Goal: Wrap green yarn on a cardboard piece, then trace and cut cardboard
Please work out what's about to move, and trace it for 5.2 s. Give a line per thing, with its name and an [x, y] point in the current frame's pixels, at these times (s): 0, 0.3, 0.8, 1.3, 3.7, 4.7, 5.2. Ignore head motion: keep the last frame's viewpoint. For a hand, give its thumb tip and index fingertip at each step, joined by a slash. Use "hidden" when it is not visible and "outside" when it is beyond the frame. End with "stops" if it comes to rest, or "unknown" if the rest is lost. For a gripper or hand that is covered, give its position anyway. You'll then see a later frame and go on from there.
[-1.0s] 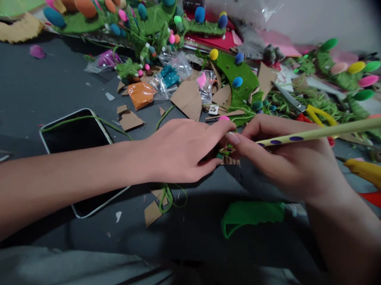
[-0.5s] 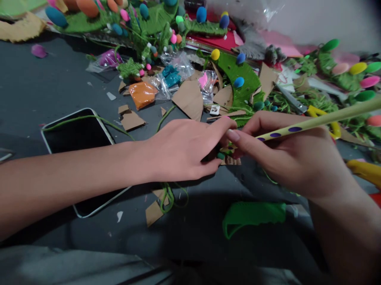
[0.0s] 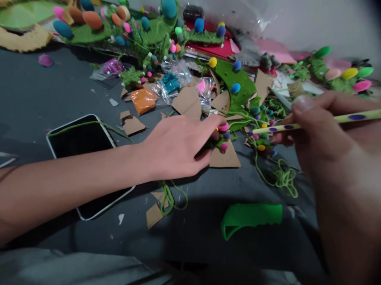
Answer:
yellow pencil with purple dots: [324, 122] [310, 138] [308, 148] [308, 157] [339, 167] [273, 145] [322, 164]
small brown cardboard piece: [225, 157] [225, 157] [221, 155] [216, 168] [233, 185] [210, 153] [214, 154]
small green yarn-wrapped piece with colored balls: [221, 137] [216, 131] [210, 127] stops
left hand: [207, 147]/[220, 125] [195, 138]/[208, 126] [197, 176]/[212, 155] [191, 206]/[208, 175] [201, 221]/[226, 204] [172, 174]/[203, 167] [171, 174]/[203, 166]
right hand: [294, 103]/[292, 126] [248, 134]/[245, 142] [227, 150]/[241, 161] [223, 155]/[232, 170] [277, 122]/[279, 121] [213, 146]/[230, 155] [276, 127]/[241, 148]

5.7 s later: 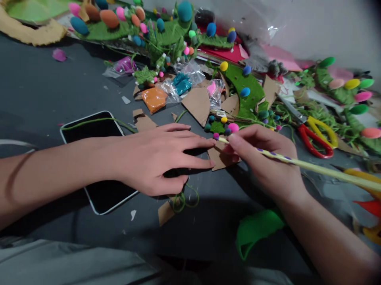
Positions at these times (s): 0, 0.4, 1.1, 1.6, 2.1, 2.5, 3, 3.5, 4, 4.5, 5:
yellow pencil with purple dots: [298, 163] [295, 153] [295, 145] [297, 145] [298, 146] [299, 143] [301, 143] [305, 142] [316, 151] [311, 146] [312, 144]
left hand: [185, 174]/[215, 168] [185, 173]/[212, 168] [185, 177]/[213, 169] [183, 176]/[213, 170] [183, 174]/[212, 170] [183, 174]/[214, 169] [183, 174]/[213, 169] [186, 173]/[215, 168] [193, 184]/[214, 164] [194, 184]/[213, 167] [191, 184]/[214, 167]
right hand: [229, 134]/[231, 146] [224, 137]/[238, 158] [222, 139]/[235, 160] [220, 140]/[233, 158] [220, 140]/[235, 159] [219, 141]/[235, 160] [219, 142]/[234, 160] [223, 140]/[240, 159] [229, 138]/[244, 157] [227, 140]/[241, 158] [228, 140]/[240, 159]

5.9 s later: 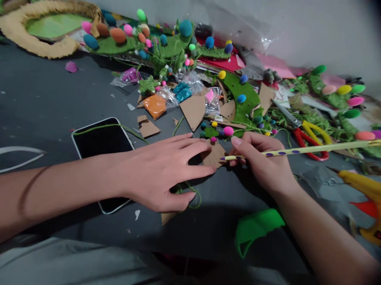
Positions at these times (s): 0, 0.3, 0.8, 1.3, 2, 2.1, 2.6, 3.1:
yellow pencil with purple dots: [301, 150] [301, 150] [295, 150] [292, 150] [292, 146] [292, 146] [292, 146] [293, 151]
left hand: [193, 191]/[213, 171] [194, 187]/[211, 169] [194, 177]/[204, 167] [192, 180]/[208, 173] [190, 186]/[209, 177] stops
right hand: [228, 138]/[243, 160] [229, 136]/[243, 157] [227, 139]/[237, 162] [218, 148]/[236, 163] [218, 148]/[233, 164] [219, 149]/[234, 165] [218, 151]/[233, 166] [223, 141]/[236, 158]

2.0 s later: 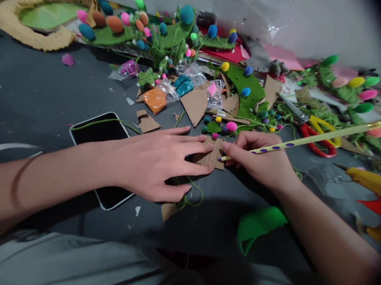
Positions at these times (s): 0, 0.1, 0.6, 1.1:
right hand: [220, 144]/[236, 160] [221, 145]/[237, 161] [220, 147]/[236, 162] [225, 137]/[239, 155]

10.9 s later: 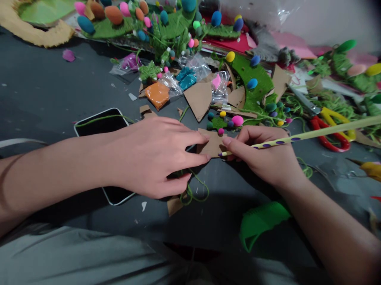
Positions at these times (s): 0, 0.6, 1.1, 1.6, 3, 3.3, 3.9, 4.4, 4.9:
yellow pencil with purple dots: [301, 137] [299, 143] [282, 138] [281, 135] [287, 135] [290, 137] [291, 138] stops

